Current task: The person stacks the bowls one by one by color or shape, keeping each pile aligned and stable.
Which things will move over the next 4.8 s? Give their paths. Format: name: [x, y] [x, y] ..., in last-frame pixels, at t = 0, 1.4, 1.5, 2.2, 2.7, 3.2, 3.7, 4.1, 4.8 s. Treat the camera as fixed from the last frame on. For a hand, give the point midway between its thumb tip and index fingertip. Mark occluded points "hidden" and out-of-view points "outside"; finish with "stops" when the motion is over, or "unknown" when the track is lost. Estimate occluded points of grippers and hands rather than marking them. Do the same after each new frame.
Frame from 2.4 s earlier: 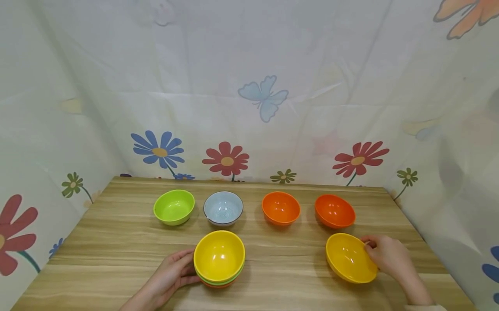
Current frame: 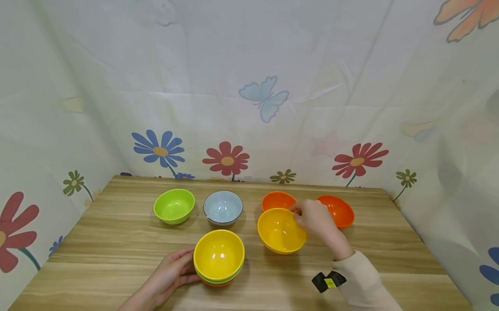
golden yellow bowl: [282, 231] [242, 230] [239, 231] [222, 245] [220, 250] stops
right hand: [296, 211] [254, 206] [251, 208] [237, 219] [234, 223] stops

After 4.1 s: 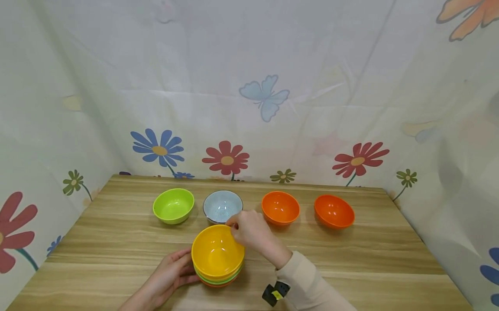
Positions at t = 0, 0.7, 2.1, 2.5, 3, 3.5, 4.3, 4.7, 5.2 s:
right hand: [234, 225] [234, 225] [237, 215] [243, 218] [245, 222] [243, 226] [242, 235] stops

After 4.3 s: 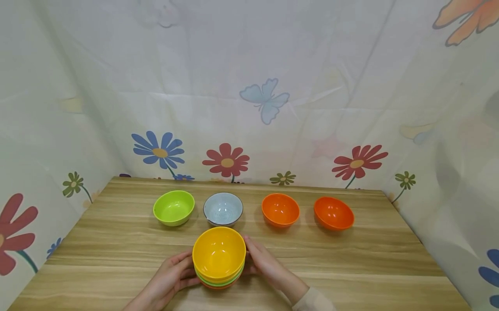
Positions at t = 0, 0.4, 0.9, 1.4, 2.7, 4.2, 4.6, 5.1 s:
left hand: [205, 249] [205, 249] [205, 250] [205, 250] [171, 228] [157, 199] [166, 197] [167, 199]

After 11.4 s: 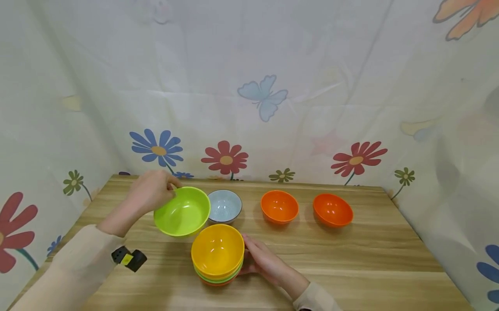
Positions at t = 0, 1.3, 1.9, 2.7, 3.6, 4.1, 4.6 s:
lime green bowl: [182, 212] [216, 237] [218, 245] stops
left hand: [183, 189] [218, 212] [220, 220] [220, 221] [220, 222] [221, 219] [216, 209]

